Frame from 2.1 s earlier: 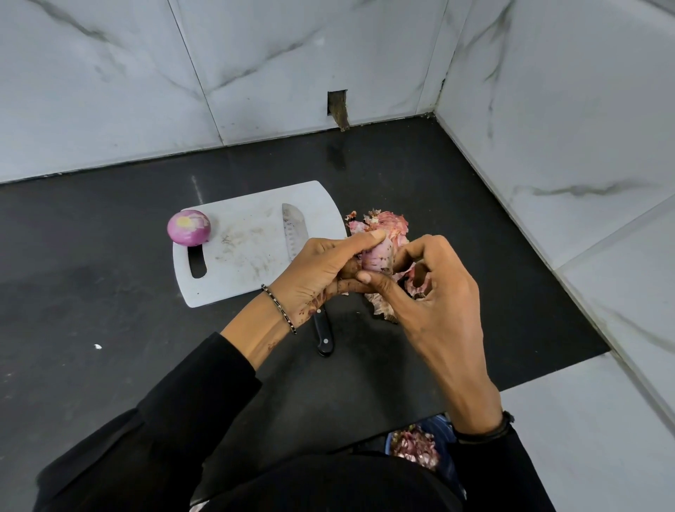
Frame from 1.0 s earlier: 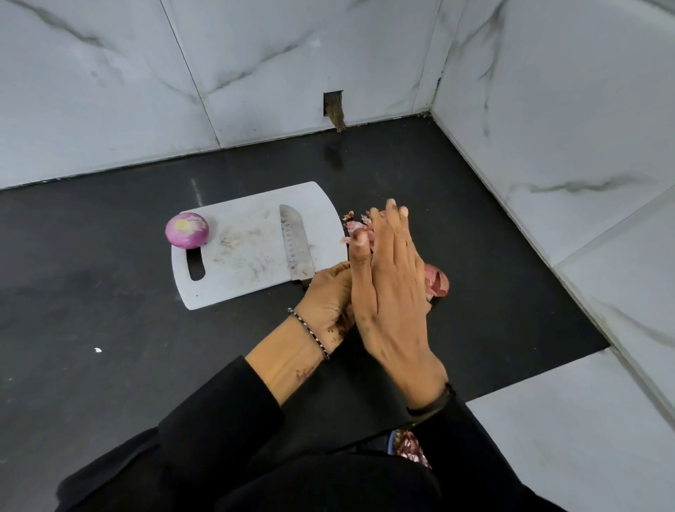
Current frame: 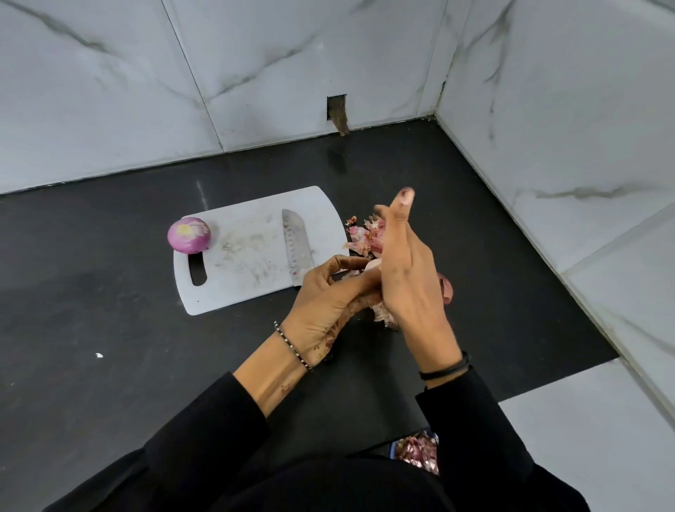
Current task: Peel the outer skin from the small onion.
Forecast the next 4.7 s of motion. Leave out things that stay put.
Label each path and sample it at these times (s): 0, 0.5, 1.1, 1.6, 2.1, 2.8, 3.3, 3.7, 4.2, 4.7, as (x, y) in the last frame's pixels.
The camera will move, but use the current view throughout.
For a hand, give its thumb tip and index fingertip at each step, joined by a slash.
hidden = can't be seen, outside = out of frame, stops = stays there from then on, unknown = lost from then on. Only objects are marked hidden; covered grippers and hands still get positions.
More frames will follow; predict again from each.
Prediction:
small pale pink onion: (374, 270) (381, 283) (387, 292) (378, 280) (383, 277) (379, 255) (379, 253) (396, 248) (396, 270) (377, 252)
left hand: (390, 274)/(385, 269) (378, 289)/(370, 270) (376, 291)/(384, 269) (374, 280)/(392, 274) (373, 269)/(390, 266) (360, 247)/(379, 253) (386, 249)/(399, 253) (382, 246)/(405, 247) (392, 261)/(409, 265) (372, 240)/(396, 241)
right hand: (414, 201)/(373, 213) (438, 192)/(381, 217) (460, 195)/(412, 223) (418, 189)/(379, 219) (432, 195)/(396, 229) (422, 210)/(411, 233) (405, 205)/(407, 220) (449, 200)/(416, 209) (426, 194)/(375, 222) (419, 240)/(412, 240)

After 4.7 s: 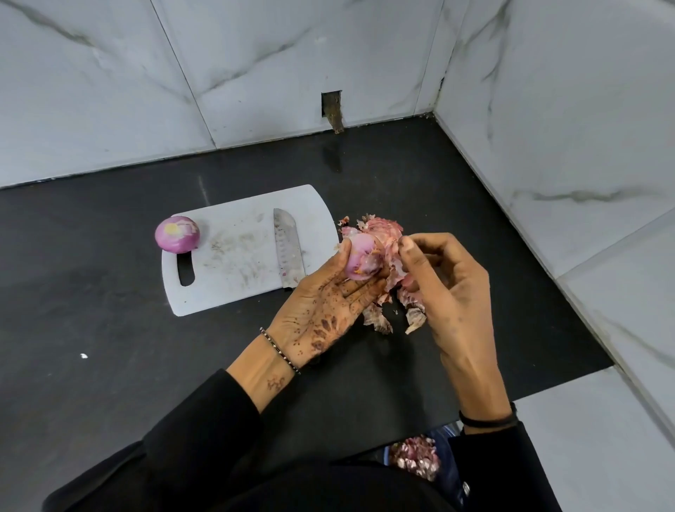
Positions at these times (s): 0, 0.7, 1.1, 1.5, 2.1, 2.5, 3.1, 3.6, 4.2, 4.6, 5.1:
small pale pink onion: (363, 257) (359, 270) (360, 275) (354, 284) (356, 283) (360, 283) (363, 276) (355, 265) (343, 258) stops
left hand: (356, 245)/(384, 245) (373, 284)/(372, 248) (375, 304)/(369, 251) (363, 282)/(371, 277) (361, 254)/(378, 266) (365, 253)/(383, 270) (370, 253)/(386, 274) (356, 238)/(373, 269) (340, 235)/(360, 262) (343, 234)/(361, 258) (347, 239)/(367, 260)
right hand: (405, 245)/(399, 245) (388, 274)/(381, 274) (390, 281)/(378, 283) (382, 288)/(377, 297) (376, 289)/(370, 299) (379, 290)/(371, 296) (380, 279)/(369, 289) (371, 276)/(361, 286) (378, 272)/(369, 283) (398, 259)/(389, 262) (361, 261)/(358, 257)

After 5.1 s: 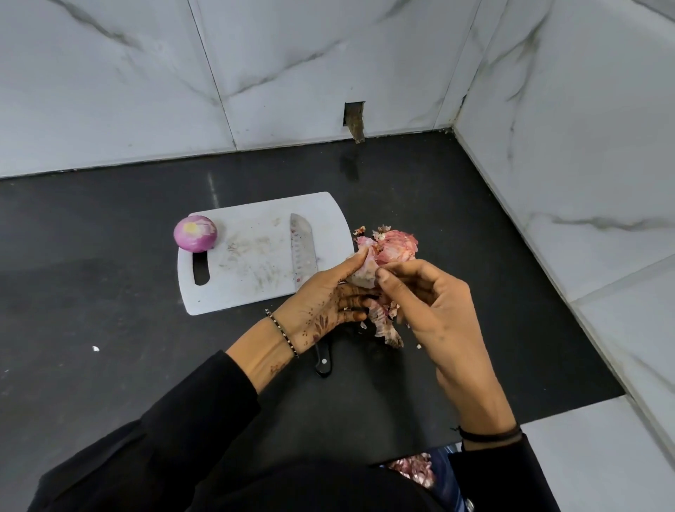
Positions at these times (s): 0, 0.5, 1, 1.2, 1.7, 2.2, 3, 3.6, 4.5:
small pale pink onion: (364, 270) (368, 271) (369, 273) (369, 273) (369, 269) (368, 261) (372, 278) (370, 279) (385, 277)
left hand: (368, 251)/(387, 273) (365, 253)/(391, 273) (373, 270)/(382, 261) (373, 277)/(379, 260) (374, 276)/(379, 258) (366, 258)/(392, 259) (373, 285)/(380, 260) (380, 292)/(381, 251) (391, 303)/(390, 245)
right hand: (383, 275)/(380, 270) (421, 284)/(421, 270) (371, 301)/(386, 265) (370, 301)/(381, 276) (380, 292)/(385, 270) (397, 302)/(397, 293) (419, 299)/(410, 279) (397, 299)/(395, 275) (401, 295)/(399, 305)

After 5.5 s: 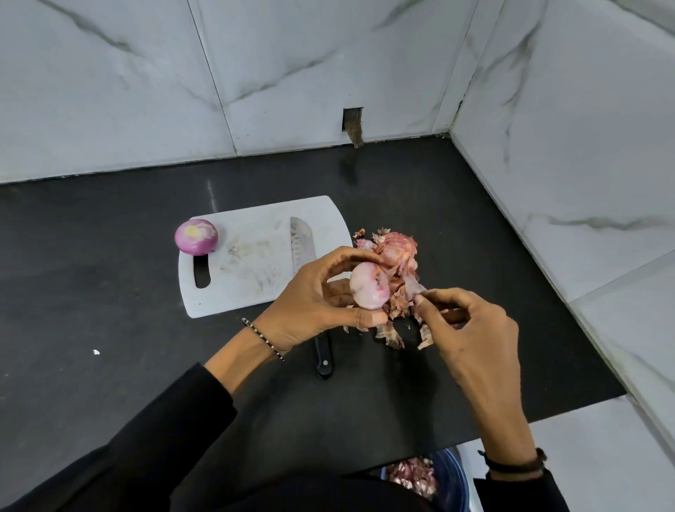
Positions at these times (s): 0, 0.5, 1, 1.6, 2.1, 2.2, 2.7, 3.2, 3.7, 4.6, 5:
left hand: (379, 318)/(375, 266) (375, 317)/(372, 261) (379, 318)/(376, 264) (387, 316)/(393, 259) (369, 319)/(376, 263) (367, 316)/(372, 259) (366, 313)/(371, 252) (370, 309)/(371, 251) (378, 309)/(375, 253) (393, 318)/(384, 256) (387, 319)/(380, 256)
right hand: (419, 299)/(419, 292) (412, 287)/(406, 271) (389, 300)/(389, 286) (408, 302)/(408, 294) (414, 295)/(414, 282) (420, 293)/(414, 281) (413, 288)/(410, 272) (401, 286)/(395, 276) (395, 288)/(393, 281) (399, 286)/(400, 293) (410, 279)/(404, 292)

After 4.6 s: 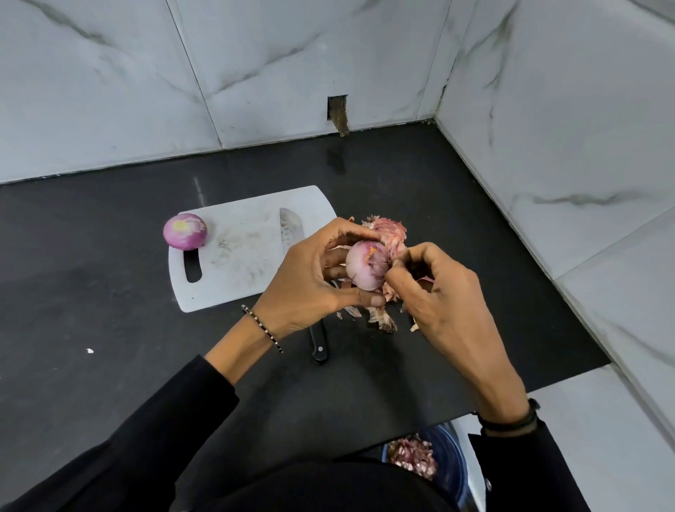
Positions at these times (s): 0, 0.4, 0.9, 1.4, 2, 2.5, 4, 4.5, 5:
small pale pink onion: (368, 265) (367, 264) (353, 274) (338, 257) (347, 267) (349, 267) (338, 248) (319, 256) (269, 253)
left hand: (383, 299)/(372, 239) (378, 300)/(369, 240) (355, 274)/(372, 267) (340, 243)/(360, 251) (354, 268)/(359, 269) (357, 245)/(363, 284) (332, 223)/(365, 275) (297, 215)/(310, 271) (246, 249)/(250, 263)
right hand: (388, 267)/(390, 274) (399, 260)/(393, 274) (379, 270)/(385, 269) (362, 273)/(358, 236) (362, 271)/(364, 268) (365, 261)/(367, 257) (360, 256)/(372, 229) (314, 280)/(330, 225) (263, 275)/(264, 226)

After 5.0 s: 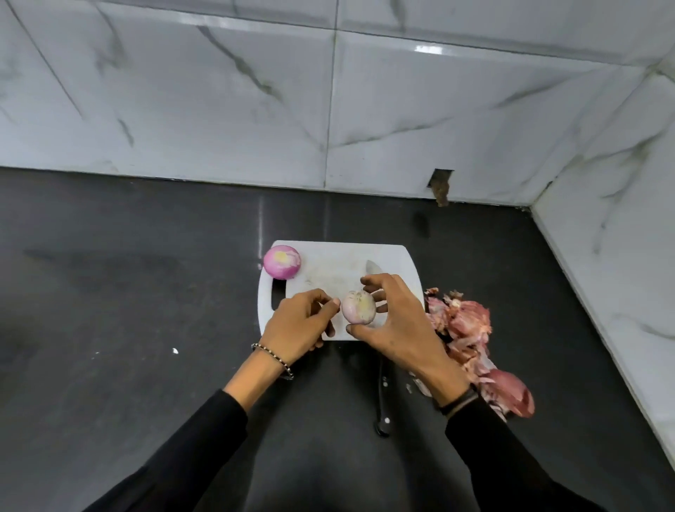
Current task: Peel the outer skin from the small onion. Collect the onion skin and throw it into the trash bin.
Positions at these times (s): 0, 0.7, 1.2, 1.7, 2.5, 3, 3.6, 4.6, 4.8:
small pale pink onion: (359, 307) (317, 266) stops
pile of onion skins: (470, 346) (470, 346) (470, 346) (503, 371) (504, 384) (508, 385) (487, 390) (514, 410) (507, 415)
left hand: (339, 299)/(337, 312) (312, 285)/(308, 293) (352, 301)/(346, 307) (367, 322)/(358, 328) (390, 378)/(356, 378) (396, 349)/(376, 355) (420, 304)/(419, 292) (471, 353)/(473, 332) (483, 350)/(470, 328)
right hand: (349, 328)/(360, 280) (307, 279)/(324, 250) (373, 282)/(376, 270) (421, 321)/(440, 300) (409, 354)/(428, 336) (427, 350)/(442, 332) (443, 307)/(447, 299) (520, 357)/(495, 343) (535, 381)/(516, 358)

